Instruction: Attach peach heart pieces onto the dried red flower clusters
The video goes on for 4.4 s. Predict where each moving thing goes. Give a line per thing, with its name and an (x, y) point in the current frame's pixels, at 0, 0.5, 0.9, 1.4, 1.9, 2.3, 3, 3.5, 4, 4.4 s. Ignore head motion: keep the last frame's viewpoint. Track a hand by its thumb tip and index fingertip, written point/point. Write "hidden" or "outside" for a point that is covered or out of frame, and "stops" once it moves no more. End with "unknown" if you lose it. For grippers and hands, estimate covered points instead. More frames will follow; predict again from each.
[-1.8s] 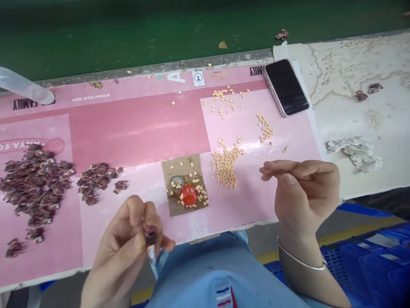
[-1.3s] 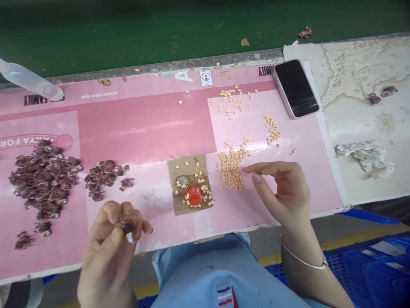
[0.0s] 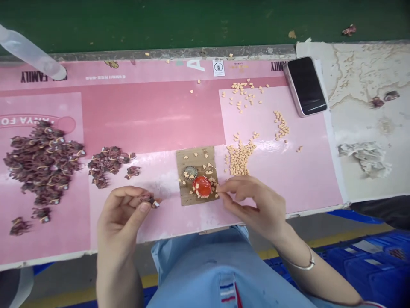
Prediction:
dark red flower cluster: (149, 200) (147, 212) (158, 209) (179, 219) (187, 249) (189, 252) (191, 243) (204, 254) (200, 246) (209, 239)
peach heart piece: (217, 194) (207, 191) (206, 190) (208, 194) (191, 232) (195, 243) (195, 231) (207, 241) (202, 233) (205, 226)
left hand: (150, 199)/(140, 194) (158, 208)/(147, 206) (167, 210)/(157, 212) (179, 219)/(174, 222) (184, 233)/(180, 235) (185, 240)/(182, 241) (185, 228)/(181, 234) (200, 235)/(188, 239) (196, 228)/(190, 234) (200, 224)/(191, 228)
right hand: (224, 188)/(236, 205) (212, 191)/(217, 213) (210, 190)/(215, 213) (214, 193)/(233, 207) (197, 219)/(223, 253) (200, 232)/(234, 274) (204, 230)/(210, 265) (210, 231)/(237, 247) (213, 236)/(230, 265) (220, 231)/(233, 233)

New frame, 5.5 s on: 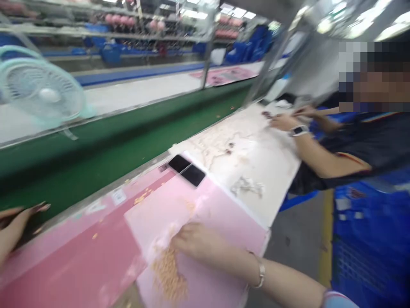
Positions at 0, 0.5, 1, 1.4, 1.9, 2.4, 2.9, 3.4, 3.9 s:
right hand: (175, 243)/(179, 251) (164, 266)/(169, 266) (203, 263)/(201, 259) stops

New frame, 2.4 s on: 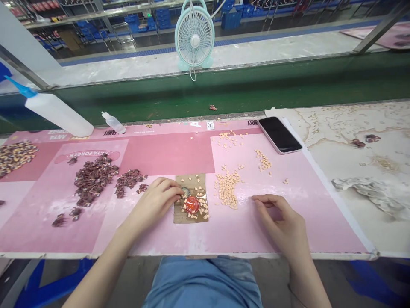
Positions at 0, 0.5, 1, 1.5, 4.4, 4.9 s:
right hand: (258, 202)/(256, 201) (258, 202)/(255, 201) (258, 202)/(256, 201) (258, 202)/(256, 201) (291, 185)/(290, 183) (285, 183)/(284, 181)

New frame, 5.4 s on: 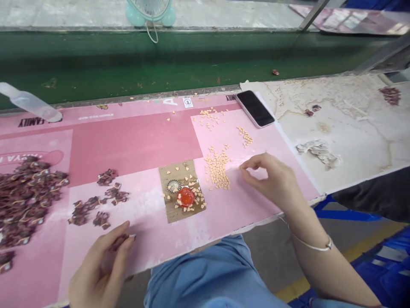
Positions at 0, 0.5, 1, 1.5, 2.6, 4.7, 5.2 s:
dark red flower cluster: (120, 240) (119, 232) (128, 239) (160, 238) (170, 242) (141, 94) (141, 94)
dark red flower cluster: (101, 220) (101, 220) (101, 220) (101, 220) (101, 220) (101, 220) (104, 228)
peach heart piece: hidden (191, 202) (189, 203) (190, 195) (172, 235) hidden hidden
left hand: (130, 239)/(123, 226) (132, 230)/(135, 222) (141, 236)/(134, 234) (164, 232)/(164, 234) (166, 238)/(171, 245) (82, 229)/(80, 219) (101, 236)/(106, 218)
right hand: (244, 169)/(244, 172) (199, 202)/(190, 215) (198, 201)/(196, 215) (199, 193)/(209, 199) (183, 228)/(179, 252) (234, 186)/(231, 191) (231, 188)/(238, 195)

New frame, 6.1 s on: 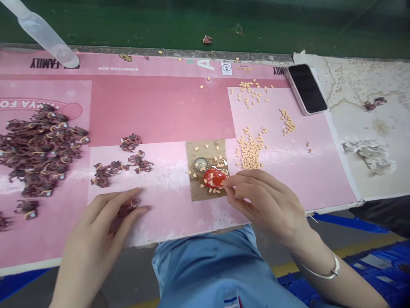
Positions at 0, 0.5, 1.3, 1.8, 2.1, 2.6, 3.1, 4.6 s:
dark red flower cluster: (130, 206) (133, 217) (203, 229) (207, 219) (173, 122) (145, 41) (298, 34) (298, 34)
peach heart piece: (224, 182) (235, 175) (216, 228) (220, 215) hidden hidden hidden hidden
left hand: (143, 208)/(141, 194) (131, 218)/(128, 218) (202, 220)/(198, 213) (211, 211)/(197, 212) unknown
right hand: (231, 189)/(225, 199) (241, 177)/(256, 189) (220, 219)/(252, 257) (250, 204)/(267, 216) (274, 165)/(273, 167) (270, 166)/(263, 170) (266, 172)/(276, 183) (236, 181)/(253, 191)

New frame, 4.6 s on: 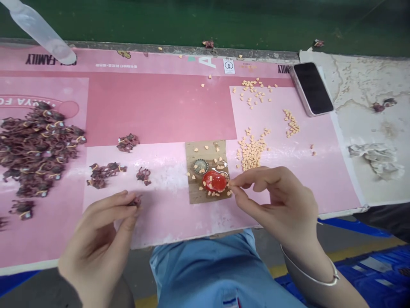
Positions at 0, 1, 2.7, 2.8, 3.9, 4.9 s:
dark red flower cluster: (135, 202) (193, 220) hidden (139, 41) stops
dark red flower cluster: (143, 175) (143, 175) (143, 175) (143, 175) (143, 175) (156, 197)
peach heart piece: (229, 185) (199, 218) hidden hidden hidden hidden
peach heart piece: hidden hidden hidden hidden (216, 232) (223, 189)
left hand: (140, 209)/(131, 210) (189, 220)/(197, 233) unknown
right hand: (236, 186)/(253, 197) (209, 218)/(233, 249) (270, 170)/(262, 167) (270, 171)/(259, 172) (220, 228)/(250, 261) (229, 192)/(227, 203)

